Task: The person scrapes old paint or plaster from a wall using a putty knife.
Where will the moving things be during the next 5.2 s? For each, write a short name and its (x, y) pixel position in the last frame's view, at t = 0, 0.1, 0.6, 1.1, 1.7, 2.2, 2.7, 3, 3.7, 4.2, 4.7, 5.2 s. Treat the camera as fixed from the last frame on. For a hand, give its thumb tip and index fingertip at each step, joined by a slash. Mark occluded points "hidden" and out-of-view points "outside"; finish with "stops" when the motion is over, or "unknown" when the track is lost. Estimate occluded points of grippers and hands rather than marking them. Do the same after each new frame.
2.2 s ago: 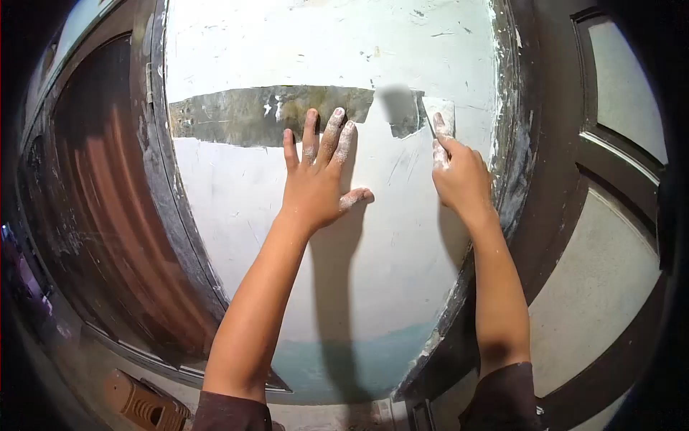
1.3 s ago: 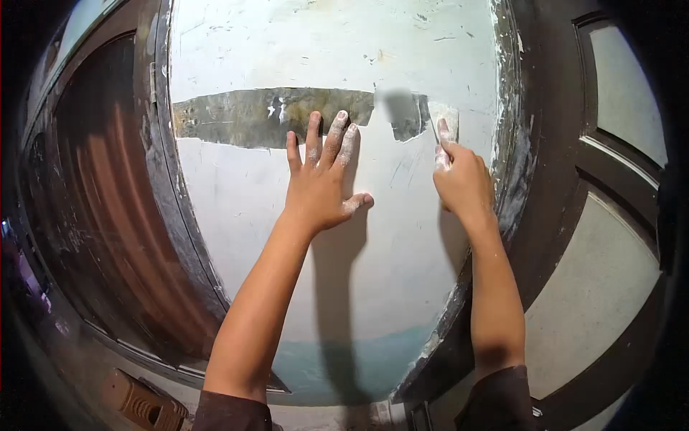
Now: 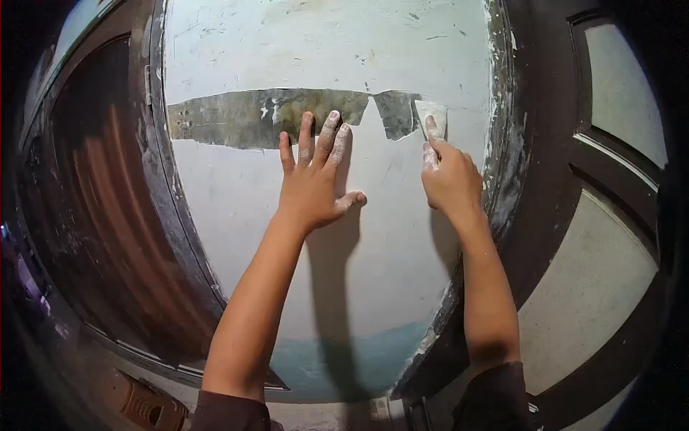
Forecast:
putty knife with yellow handle: (434, 127) (437, 143) (443, 138) (442, 137) (441, 130) (437, 130) (432, 130) (432, 127) (431, 124) (427, 129) (425, 122) (372, 134)
right hand: (430, 159)/(429, 145) (435, 174)/(434, 158) (443, 166)/(439, 158) (442, 171)/(436, 157) (442, 163)/(435, 146) (438, 164)/(431, 145) (433, 167)/(426, 143) (430, 162)/(424, 144) (431, 158)/(421, 137) (424, 156)/(415, 139) (420, 142)/(416, 133) (376, 166)/(371, 130)

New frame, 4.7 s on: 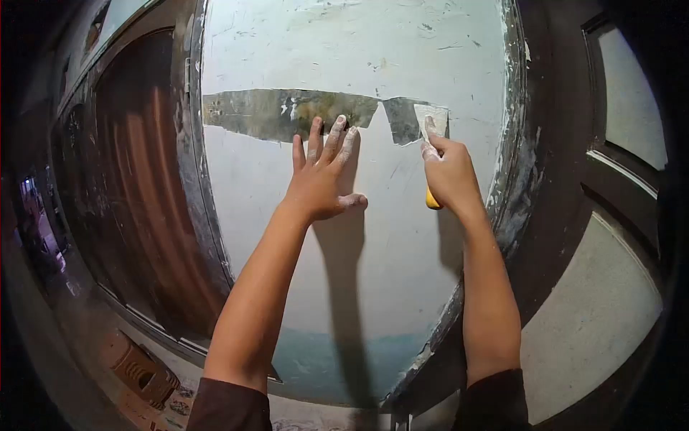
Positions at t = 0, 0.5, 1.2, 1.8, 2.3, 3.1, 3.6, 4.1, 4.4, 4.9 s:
putty knife with yellow handle: (433, 129) (377, 136) (294, 156) (297, 160) (297, 158) (301, 150) (301, 157) (302, 155) stops
left hand: (365, 205)/(351, 130) (377, 153)/(386, 169) (285, 194)/(289, 156) (286, 202)/(298, 164) (290, 198)/(300, 167) (293, 193)/(300, 185) (294, 200)/(301, 190) (295, 198)/(303, 182) stops
right hand: (425, 148)/(425, 141) (379, 167)/(378, 133) (378, 138)/(379, 118) (397, 127)/(397, 94) (400, 129)/(400, 99) (418, 131)/(418, 98) (419, 131)/(421, 100) stops

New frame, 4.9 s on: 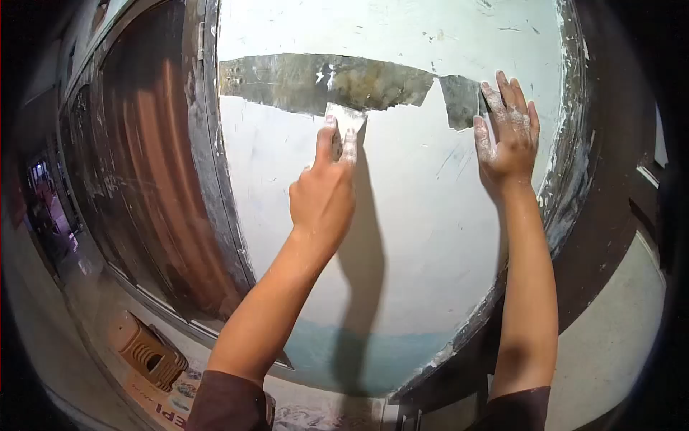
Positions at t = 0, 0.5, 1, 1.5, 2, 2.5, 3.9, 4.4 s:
putty knife with yellow handle: (343, 129) (344, 134) (350, 123) (344, 136) (349, 129) (353, 133) (357, 129) (361, 125)
left hand: (333, 180)/(342, 166) (335, 181)/(341, 176) (337, 173)/(347, 156) (333, 186)/(346, 153) (337, 179)/(347, 165) (343, 182)/(350, 177) (346, 177)/(358, 159) (349, 174)/(358, 170)

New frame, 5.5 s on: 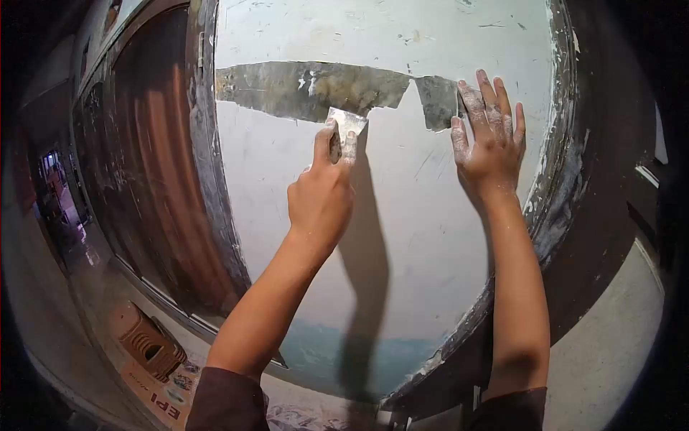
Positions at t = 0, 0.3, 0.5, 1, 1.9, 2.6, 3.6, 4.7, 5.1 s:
putty knife with yellow handle: (343, 133) (345, 134) (349, 123) (352, 119) (356, 120) (358, 126) (358, 131) (364, 124) (363, 132)
left hand: (331, 177)/(344, 168) (334, 180)/(343, 173) (336, 170)/(347, 159) (341, 167)/(349, 156) (344, 164)/(351, 160) (345, 172)/(356, 162) (347, 177)/(359, 164) (350, 172)/(360, 166) (351, 179)/(360, 176)

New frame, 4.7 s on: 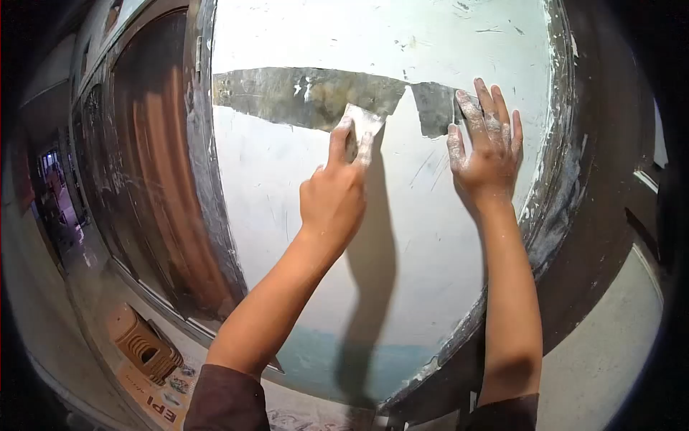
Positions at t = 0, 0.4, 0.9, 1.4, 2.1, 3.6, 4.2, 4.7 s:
putty knife with yellow handle: (360, 130) (358, 139) (368, 126) (366, 126) (376, 111) (379, 105) (351, 151) (353, 142)
left hand: (345, 179)/(355, 173) (347, 186)/(355, 183) (353, 175)/(363, 163) (355, 172)/(368, 160) (364, 160)/(371, 156) (367, 148)/(380, 136) (340, 195)/(353, 178) (339, 189)/(355, 160)

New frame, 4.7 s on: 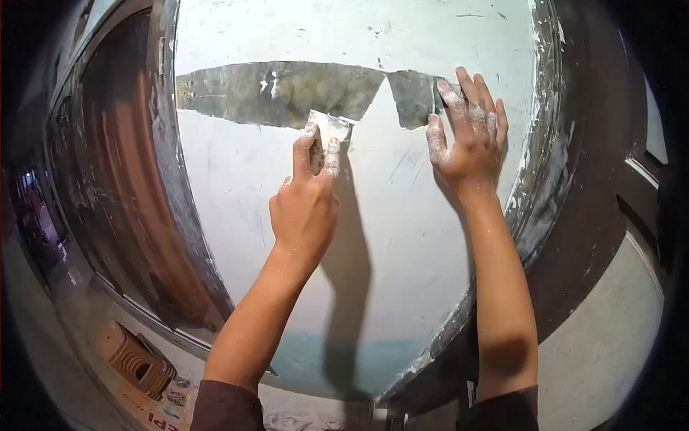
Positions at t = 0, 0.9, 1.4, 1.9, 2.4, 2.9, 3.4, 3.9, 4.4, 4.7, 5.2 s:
putty knife with yellow handle: (326, 138) (327, 139) (331, 132) (332, 137) (338, 127) (346, 113) (351, 101) (357, 94) (349, 104) (336, 125) (334, 132)
left hand: (313, 189)/(329, 158) (316, 191)/(332, 173) (320, 186)/(329, 177) (321, 187)/(338, 160) (330, 180)/(339, 163) (331, 168)/(348, 148) (338, 154)/(351, 138) (349, 143)/(357, 125) (333, 155)/(351, 136) (322, 174)/(343, 146) (324, 180)/(342, 138)

